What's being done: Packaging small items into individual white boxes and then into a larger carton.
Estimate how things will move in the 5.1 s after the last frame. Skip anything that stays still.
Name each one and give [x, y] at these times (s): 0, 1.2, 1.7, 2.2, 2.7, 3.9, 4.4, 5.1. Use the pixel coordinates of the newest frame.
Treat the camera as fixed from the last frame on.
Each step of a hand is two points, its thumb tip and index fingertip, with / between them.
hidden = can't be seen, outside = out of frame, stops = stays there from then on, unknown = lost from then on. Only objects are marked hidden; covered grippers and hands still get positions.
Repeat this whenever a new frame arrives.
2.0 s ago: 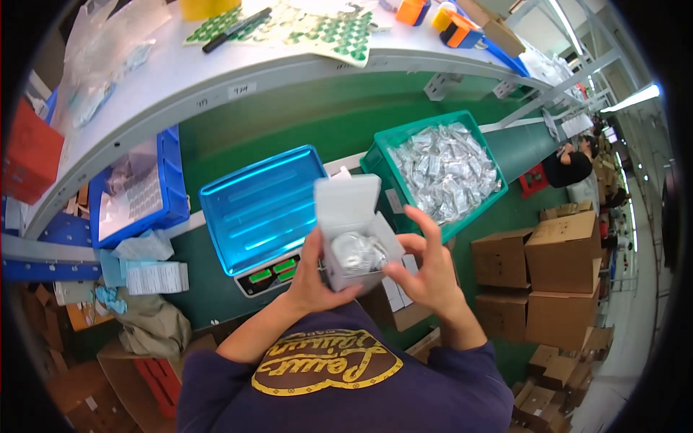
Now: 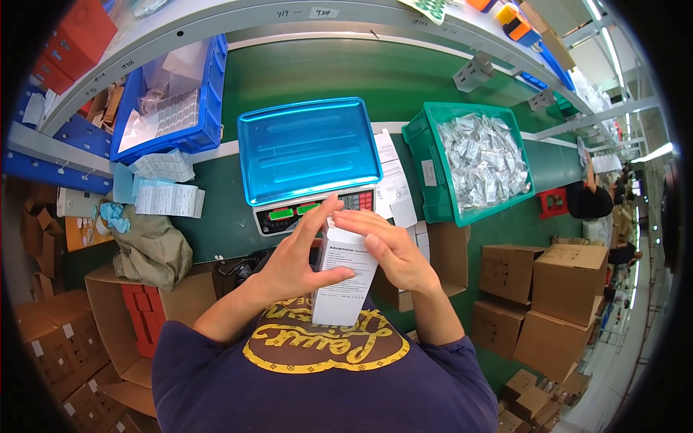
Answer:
small white product box: [344, 271] [264, 147] stops
small white product box: [473, 74] [473, 74] [473, 74] [473, 74] [473, 74] [441, 61] [461, 82] [335, 220]
small clear plastic parts packet: hidden hidden hidden [484, 169] [477, 75] hidden hidden hidden
left hand: [350, 276]/[336, 202] [217, 138]/[213, 129] [225, 221]/[218, 220] [217, 222]/[212, 223] [191, 227]/[187, 222] [200, 210]/[191, 201] [395, 156]/[380, 107] [324, 277]/[320, 191]
right hand: [364, 238]/[342, 221] [289, 186]/[308, 145] [454, 177]/[457, 167] [478, 177]/[488, 168] [470, 70]/[477, 66] [432, 68]/[430, 65] [449, 136]/[449, 124] [358, 281]/[374, 254]

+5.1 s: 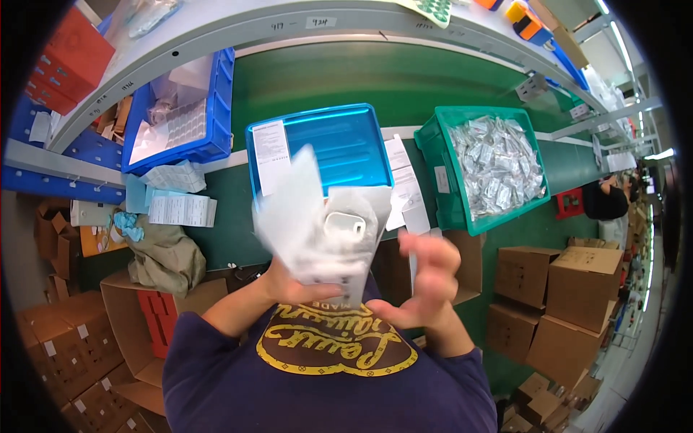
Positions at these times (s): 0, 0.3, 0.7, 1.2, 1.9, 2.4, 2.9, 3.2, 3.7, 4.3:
small white product box: [338, 244] [349, 252] [336, 266] [343, 278] [335, 288] [336, 285] [344, 281] stops
left hand: [329, 293]/[327, 208] [324, 295]/[305, 210] [336, 304]/[327, 240] [345, 284]/[344, 238] [340, 286]/[339, 237] [340, 283]/[342, 231] [344, 279]/[342, 218] [338, 276]/[339, 228] [333, 286]/[333, 248] [327, 309]/[319, 264]
right hand: [362, 300]/[376, 279] [346, 298]/[404, 231] [343, 296]/[360, 254] [358, 256]/[350, 240] [359, 264]/[338, 243] [365, 264]/[341, 248] [361, 264]/[340, 244] [350, 273]/[341, 245] [347, 289]/[371, 255] [343, 313]/[375, 278]

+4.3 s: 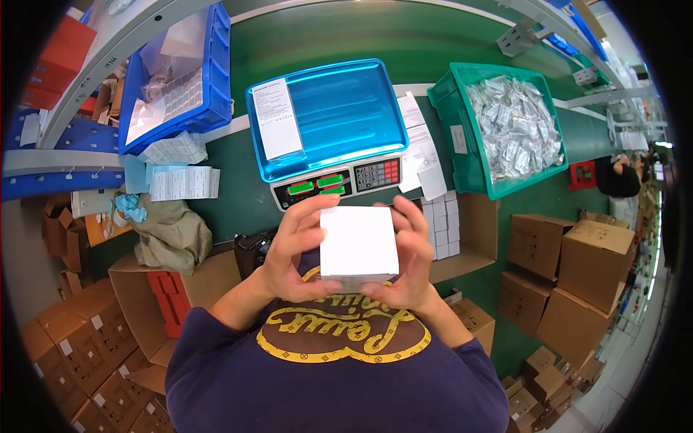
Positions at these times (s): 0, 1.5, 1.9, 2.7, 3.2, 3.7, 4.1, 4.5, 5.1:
small white product box: [358, 245] [346, 250] [342, 249] [311, 110] stops
small white product box: [519, 38] [519, 38] [519, 38] [519, 38] [519, 38] [519, 38] [519, 38] [494, 31] [481, 29]
small clear plastic parts packet: hidden hidden hidden hidden hidden [497, 111] [517, 71] hidden hidden
left hand: [341, 283]/[329, 232] [335, 279]/[329, 261] [330, 279]/[324, 259] [289, 157]/[272, 126] [230, 168]/[220, 159] [220, 124]/[206, 116] [225, 121]/[208, 116] [236, 135]/[218, 130] [235, 140]/[214, 137]
right hand: [359, 287]/[394, 246] [349, 280]/[365, 261] [347, 275]/[362, 263] [313, 78]/[321, 70] [443, 118]/[438, 109] [495, 115]/[503, 108] [514, 73]/[518, 73] [483, 13]/[481, 7] [449, 27]/[448, 22]

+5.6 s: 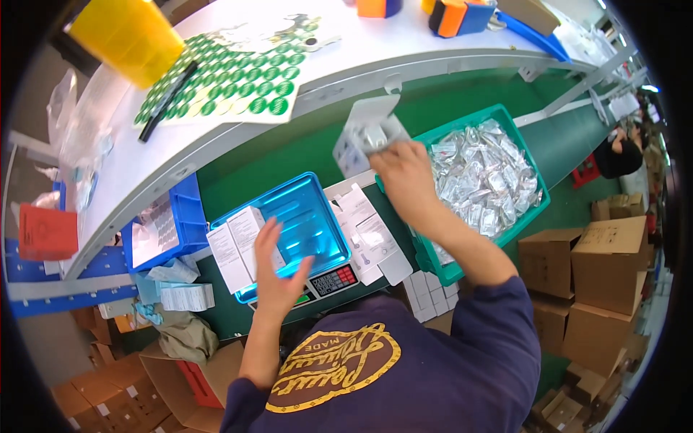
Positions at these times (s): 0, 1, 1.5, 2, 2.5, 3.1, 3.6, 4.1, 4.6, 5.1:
small white product box: [368, 143] [273, 383] [276, 394] [272, 392] [278, 387] [280, 382] [271, 381] [268, 381] [269, 377] [270, 366]
left hand: [303, 259]/[273, 228] [301, 370]/[292, 336] [305, 374]/[299, 353] [298, 377]/[277, 339] [307, 368]/[286, 318] [300, 371]/[292, 352] [295, 393]/[258, 374] [291, 391]/[250, 369] [290, 388]/[242, 361] [284, 373]/[271, 356]
right hand: [382, 173]/[374, 164] [296, 363]/[299, 341] [308, 354]/[305, 342] [295, 362]/[283, 345] [300, 353]/[287, 336] [311, 369]/[311, 352] [294, 392]/[296, 371] [289, 393]/[292, 375] [290, 390]/[299, 378] [293, 377]/[301, 355]

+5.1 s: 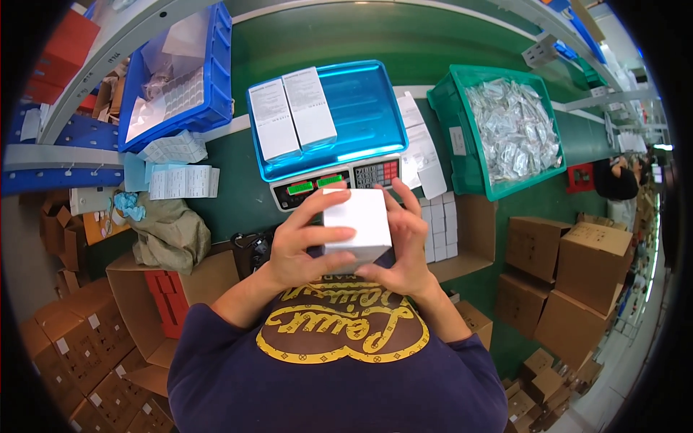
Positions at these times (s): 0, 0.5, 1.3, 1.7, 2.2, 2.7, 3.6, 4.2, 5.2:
small white product box: [356, 225] [372, 104] [343, 99] stops
small white product box: [538, 52] [538, 52] [538, 52] [538, 52] [538, 52] [538, 52] [494, 42] [447, 37] [347, 286]
small clear plastic parts packet: hidden hidden hidden hidden [491, 119] [515, 108] hidden hidden hidden
left hand: [345, 257]/[347, 218] [298, 147]/[292, 118] [300, 154]/[295, 120] [295, 154]/[302, 113] [323, 163]/[316, 132] [398, 155]/[404, 134] [401, 150]/[399, 131] [422, 101]/[412, 60] [362, 300]/[335, 235]
right hand: [359, 261]/[388, 220] [388, 104]/[392, 96] [356, 97]/[361, 94] [350, 102]/[357, 96] [488, 122]/[493, 120] [512, 110]/[519, 110] [518, 49]/[516, 45] [457, 44]/[457, 35] [375, 304]/[375, 251]

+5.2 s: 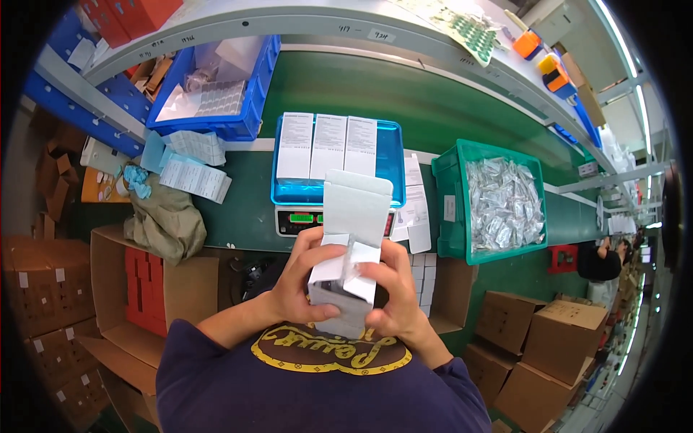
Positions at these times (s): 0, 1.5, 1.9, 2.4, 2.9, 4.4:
small white product box: [344, 284] [351, 283] [356, 283] [354, 273] [398, 157] [393, 146]
left hand: [345, 313]/[338, 248] [354, 283]/[365, 226] [359, 281]/[365, 211] [351, 272]/[360, 236] [331, 185]/[344, 146] [454, 201]/[449, 194]
right hand: [356, 317]/[366, 270] [386, 261]/[368, 241] [382, 254]/[366, 234] [365, 264]/[379, 231] [408, 131]/[412, 123] [406, 385]/[408, 383]

